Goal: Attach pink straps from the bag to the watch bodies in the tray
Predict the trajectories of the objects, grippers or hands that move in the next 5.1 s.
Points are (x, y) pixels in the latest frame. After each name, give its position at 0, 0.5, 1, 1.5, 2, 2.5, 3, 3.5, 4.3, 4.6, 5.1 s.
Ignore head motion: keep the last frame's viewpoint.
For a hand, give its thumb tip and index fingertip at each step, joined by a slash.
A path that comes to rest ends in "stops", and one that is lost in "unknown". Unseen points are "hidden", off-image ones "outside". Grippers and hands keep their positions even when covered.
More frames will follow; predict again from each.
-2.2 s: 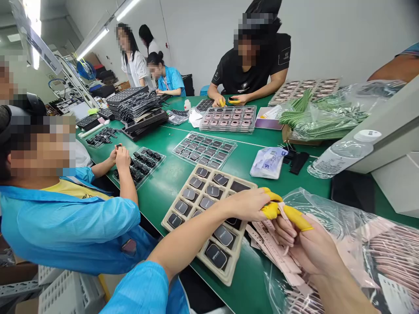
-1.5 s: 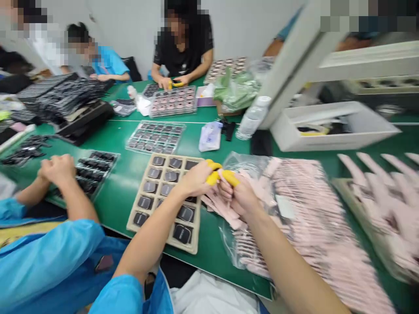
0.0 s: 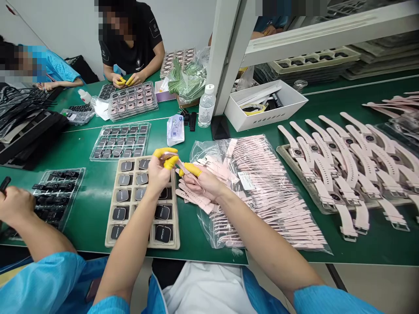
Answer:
smartwatch with pink straps: (170, 157) (179, 162) (181, 165) (182, 167) (183, 169) (168, 158) (160, 163) stops
smartwatch with pink straps: (144, 164) (144, 164) (144, 164) (144, 164) (144, 164) hidden hidden hidden hidden (159, 159) (177, 166)
left hand: (178, 156)/(172, 152) (179, 163)/(183, 155) (178, 168)/(190, 158) (181, 167)/(190, 159) (182, 170)/(191, 163) (153, 160)/(159, 159) (149, 157)/(155, 158) (144, 167)/(145, 164) (139, 167)/(141, 168) (163, 159)/(160, 157) (179, 172)/(185, 161)
right hand: (182, 165)/(184, 174) (184, 165)/(187, 169) (182, 168)/(187, 171) (185, 165)/(191, 170) (183, 167)/(189, 173) (189, 168)/(189, 172) (189, 170)/(187, 171) (187, 183)/(193, 181) (197, 188)/(197, 189) (194, 183)/(196, 187) (185, 171)/(188, 178)

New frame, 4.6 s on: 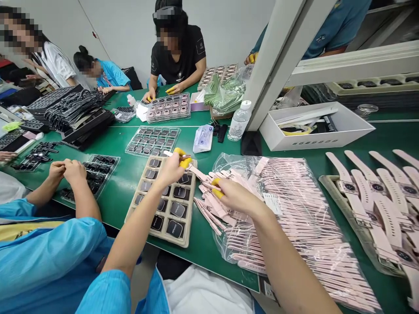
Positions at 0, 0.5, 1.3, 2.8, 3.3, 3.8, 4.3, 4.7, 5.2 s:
smartwatch with pink straps: (185, 160) (201, 169) (202, 174) (200, 175) stops
left hand: (188, 161)/(186, 158) (202, 175)/(209, 166) (199, 176)/(212, 168) (200, 175)/(206, 169) (200, 178)/(212, 170) (198, 180)/(214, 172) (202, 179)/(213, 173) (200, 183)/(208, 177) (200, 180)/(211, 174)
right hand: (214, 189)/(216, 194) (209, 173)/(209, 181) (206, 174)/(210, 183) (203, 177)/(205, 183) (202, 178)/(206, 186) (200, 179)/(207, 189) (204, 175)/(210, 186) (201, 178)/(208, 183) (204, 177)/(209, 182)

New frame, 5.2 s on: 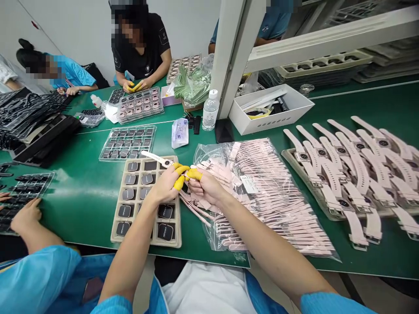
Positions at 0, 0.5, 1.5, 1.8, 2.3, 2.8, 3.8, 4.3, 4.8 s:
smartwatch with pink straps: (183, 174) (184, 175) (184, 177) (186, 179) (169, 167) (149, 169) stops
smartwatch with pink straps: (133, 167) (133, 167) (133, 167) (133, 167) (133, 167) hidden hidden (148, 154) (183, 167)
pair of pink straps: (191, 176) (192, 176) (190, 181) (192, 183) (181, 175) hidden hidden hidden hidden
left hand: (182, 178)/(191, 169) (182, 179)/(191, 171) (184, 179)/(192, 173) (186, 183)/(190, 175) (169, 172)/(174, 160) unknown
right hand: (185, 175)/(191, 178) (184, 177)/(191, 179) (185, 176)/(194, 184) (184, 180)/(194, 186) (185, 177)/(187, 180) (187, 189)/(194, 189) (196, 194)/(202, 194) (183, 191)/(185, 183) (186, 173)/(191, 186)

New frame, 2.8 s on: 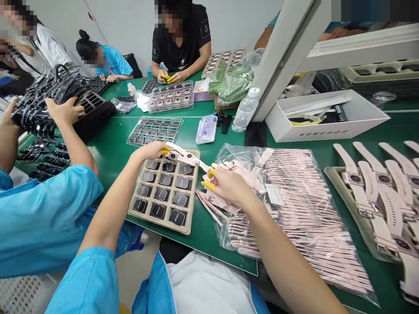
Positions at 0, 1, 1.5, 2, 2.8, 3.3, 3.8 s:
smartwatch with pink straps: hidden hidden (174, 142) (205, 161) (205, 170) (202, 169) (202, 166)
right hand: (205, 182)/(212, 184) (214, 188)/(221, 190) (202, 183)/(205, 176) (210, 165)/(212, 179) (205, 171)/(209, 180) (204, 169)/(207, 176) (207, 168)/(208, 174)

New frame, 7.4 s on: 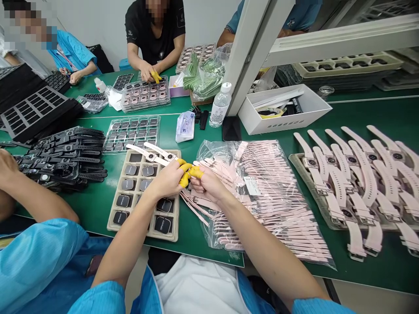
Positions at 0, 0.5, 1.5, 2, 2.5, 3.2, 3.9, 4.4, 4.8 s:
smartwatch with pink straps: (187, 172) (186, 171) (159, 161) (133, 159) stops
smartwatch with pink straps: hidden hidden (167, 172) (167, 172) (167, 172) (173, 163) (186, 171) stops
pair of pink straps: (194, 177) (194, 177) (177, 171) hidden hidden hidden hidden hidden hidden
pair of pink straps: hidden hidden hidden hidden hidden (184, 172) (192, 180) (194, 176) (194, 177)
left hand: (186, 177)/(193, 169) (185, 173)/(196, 166) (145, 162)/(150, 161) (131, 156)/(132, 156) (142, 156)/(143, 157) (172, 169)/(171, 167) (182, 175)/(197, 166) (189, 171)/(197, 163) (188, 174)/(195, 170)
right hand: (187, 175)/(194, 175) (188, 172)/(194, 174) (182, 180)/(188, 184) (190, 187)/(193, 187) (190, 183)/(192, 185) (194, 164)/(196, 169) (185, 173)/(190, 180) (188, 169)/(194, 170) (188, 169)/(194, 169)

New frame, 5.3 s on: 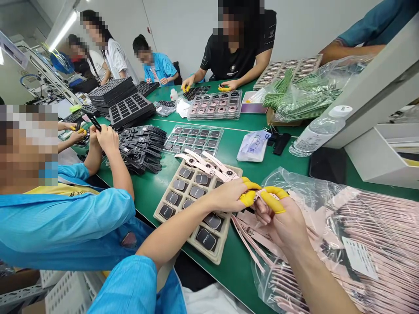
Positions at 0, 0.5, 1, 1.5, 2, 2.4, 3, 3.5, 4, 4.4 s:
smartwatch with pink straps: (254, 194) (251, 186) (209, 156) (252, 188) (254, 188) (250, 191) (234, 172) (223, 184) stops
pair of pink straps: (261, 202) (267, 208) (233, 182) (262, 198) (264, 200) (260, 200) (248, 184) (236, 193) hidden hidden
left hand: (253, 196)/(263, 191) (260, 193)/(257, 184) (216, 149)/(209, 153) (242, 191)/(267, 186) (250, 189)/(270, 186) (248, 198)/(259, 193) (225, 173)/(232, 166) (210, 172)/(213, 174) (202, 178)/(201, 175) (200, 175)/(200, 177)
right hand: (260, 190)/(264, 194) (263, 189)/(261, 194) (245, 194)/(246, 203) (253, 193)/(254, 199) (259, 190)/(260, 198) (253, 192)/(259, 201) (250, 192)/(248, 197) (246, 198)/(244, 196) (273, 193)/(271, 191) (269, 211)/(275, 214)

